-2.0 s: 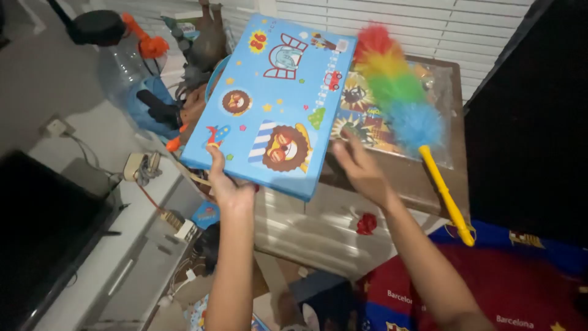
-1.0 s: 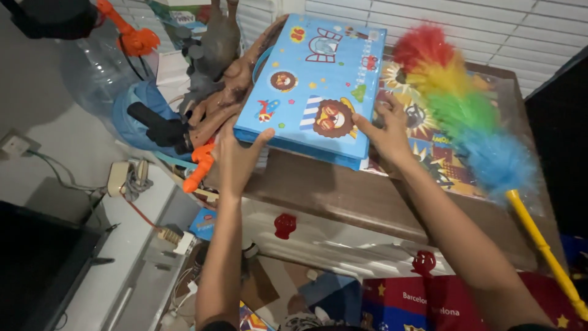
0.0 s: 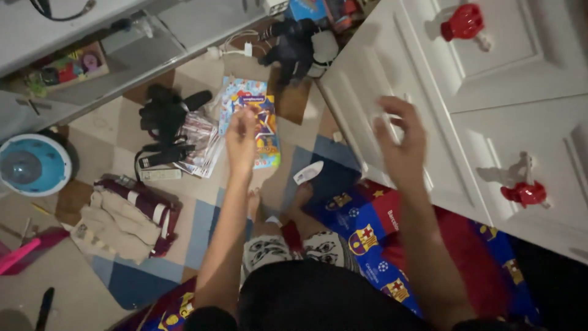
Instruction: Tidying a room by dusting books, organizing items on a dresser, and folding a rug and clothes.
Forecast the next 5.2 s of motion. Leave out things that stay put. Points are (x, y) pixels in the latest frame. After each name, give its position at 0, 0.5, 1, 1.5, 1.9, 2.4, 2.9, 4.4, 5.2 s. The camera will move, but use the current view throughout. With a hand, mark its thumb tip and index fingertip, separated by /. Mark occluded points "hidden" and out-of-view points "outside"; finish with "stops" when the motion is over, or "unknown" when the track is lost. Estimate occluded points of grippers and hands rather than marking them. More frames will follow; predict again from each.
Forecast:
light blue Aktivitas Anak Cerdas book: (235, 95) (235, 95) (235, 95) (235, 95) (237, 102) (241, 99) (260, 141) outside outside
orange Occupations coloring book: (261, 124) (261, 124) (261, 124) (261, 124) (271, 118) (275, 114) (298, 134) (342, 222) (342, 222)
left hand: (250, 113)/(255, 109) (288, 147)/(292, 141) (254, 175)/(253, 172) (249, 151)/(247, 153) (239, 128)/(242, 130) (252, 130)/(245, 128) (279, 182)/(281, 176) (539, 256)/(547, 229) (582, 235)/outside
right hand: (377, 120)/(382, 102) (336, 167)/(338, 154) (300, 170)/(299, 165) (287, 141)/(287, 138) (277, 137)/(277, 135) (276, 139)/(273, 137) (284, 151)/(284, 146) outside outside

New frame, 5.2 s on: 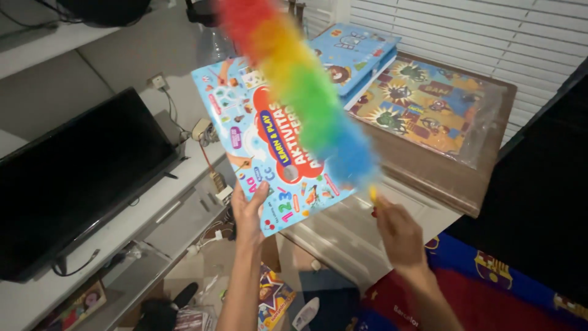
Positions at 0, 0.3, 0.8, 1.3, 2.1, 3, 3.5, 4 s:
rainbow feather duster: (323, 129) (360, 118) (425, 100) (451, 127) (448, 136) stops
light blue Aktivitas Anak Cerdas book: (274, 143) (280, 123) (298, 100) (337, 91) (351, 74) (347, 64) (347, 63) (342, 54)
left hand: (265, 184)/(259, 168) (252, 184)/(253, 163) (277, 149)/(273, 136) (300, 118)/(303, 107) (320, 68)/(324, 66) (311, 87)/(313, 64) (309, 91)/(314, 63) (298, 77)/(293, 61)
right hand: (378, 212)/(380, 196) (365, 228)/(362, 211) (437, 199)/(448, 178) (444, 181)/(451, 164) (370, 97)/(382, 90) (342, 94)/(366, 71) (342, 98)/(361, 77) (348, 98)/(357, 88)

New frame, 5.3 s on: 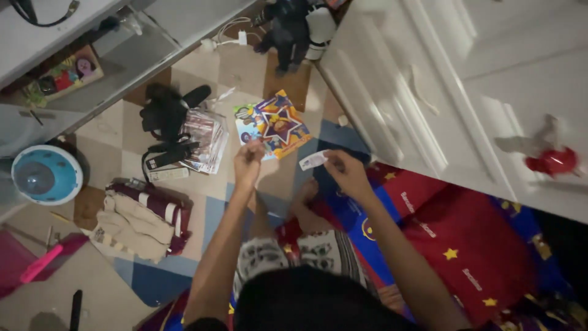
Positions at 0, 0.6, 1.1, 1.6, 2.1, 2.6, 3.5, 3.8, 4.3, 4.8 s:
orange Occupations coloring book: (280, 124) (280, 124) (280, 124) (272, 110) (268, 114) (276, 114) (314, 148) (355, 133) (386, 143) (470, 69)
left hand: (262, 147)/(261, 142) (267, 141)/(265, 136) (268, 127)/(264, 122) (268, 122)/(266, 119) (275, 123)/(273, 121) (284, 130)/(279, 124) (303, 145)/(316, 135) (333, 137)/(333, 139) (400, 159)/(404, 137) (489, 124)/(491, 86)
right hand: (327, 164)/(326, 153) (312, 135)/(314, 128) (311, 124)/(314, 118) (310, 114)/(314, 106) (304, 130)/(301, 126) (311, 126)/(313, 124) (367, 152)/(369, 146) (417, 176)/(431, 167) outside outside

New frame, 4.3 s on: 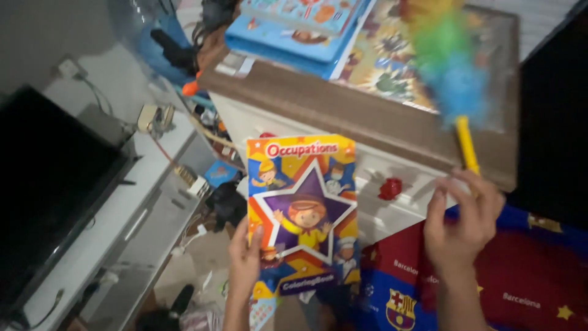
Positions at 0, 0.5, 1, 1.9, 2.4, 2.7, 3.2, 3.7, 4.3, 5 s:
rainbow feather duster: (448, 74) (461, 61) (335, 106) (436, 80) (444, 84) stops
orange Occupations coloring book: (303, 216) (301, 153) (318, 96) outside outside (310, 4) (312, 4) outside (306, 14) (306, 14)
left hand: (259, 228)/(258, 212) (249, 183)/(243, 165) (268, 122)/(263, 105) outside outside (287, 10)/outside (291, 7)/outside (286, 1)/outside (294, 74)/(288, 55) (238, 284)/(236, 280)
right hand: (440, 192)/(443, 182) (468, 155)/(482, 129) (418, 228)/(417, 199) (441, 162)/(456, 133) (347, 49)/(360, 8) (332, 61)/(335, 34) (333, 63)/(339, 44) (335, 62)/(340, 39) (350, 148)/(348, 108) (290, 277)/(285, 262)

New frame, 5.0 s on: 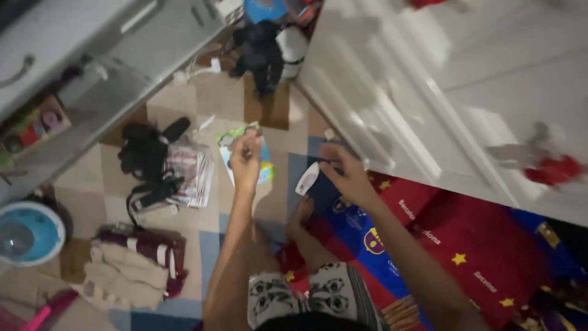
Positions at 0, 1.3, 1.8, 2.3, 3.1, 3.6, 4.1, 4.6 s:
rainbow feather duster: outside outside outside outside outside outside (428, 118) (432, 73)
motorcycle coloring book: (246, 154) (245, 134) (243, 130) (278, 152) (451, 283) outside outside hidden
left hand: (258, 140)/(256, 134) (249, 163)/(246, 160) (248, 162)/(246, 158) (245, 170)/(237, 160) (308, 222)/(312, 209) (403, 173)/(409, 154) (417, 111)/(413, 60) (341, 169)/(336, 104)
right hand: (322, 164)/(322, 146) (278, 159)/(279, 156) (279, 151)/(277, 146) (322, 149)/(320, 145) outside outside outside outside

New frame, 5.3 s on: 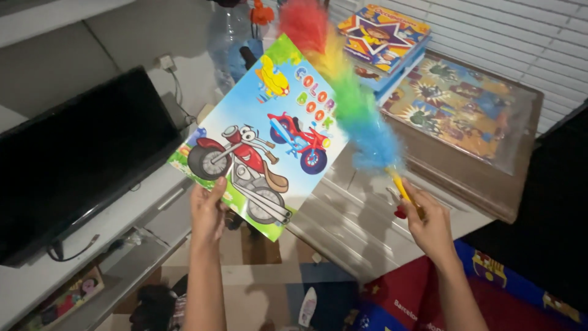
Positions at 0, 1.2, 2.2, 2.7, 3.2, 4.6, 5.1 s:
rainbow feather duster: (363, 124) (479, 102) (481, 167) (481, 167) (481, 167) (481, 167) hidden
motorcycle coloring book: (262, 138) (363, 44) (373, 36) (371, 35) (372, 34) hidden hidden
left hand: (223, 179)/(222, 171) (333, 68)/(331, 62) (334, 53)/(326, 39) (328, 54)/(324, 43) (327, 52)/(323, 45) unknown
right hand: (405, 202)/(404, 179) (459, 175)/(472, 153) (378, 83)/(399, 68) (383, 86)/(394, 72) (385, 88)/(395, 70) (302, 227)/(296, 211) (247, 271)/(244, 263)

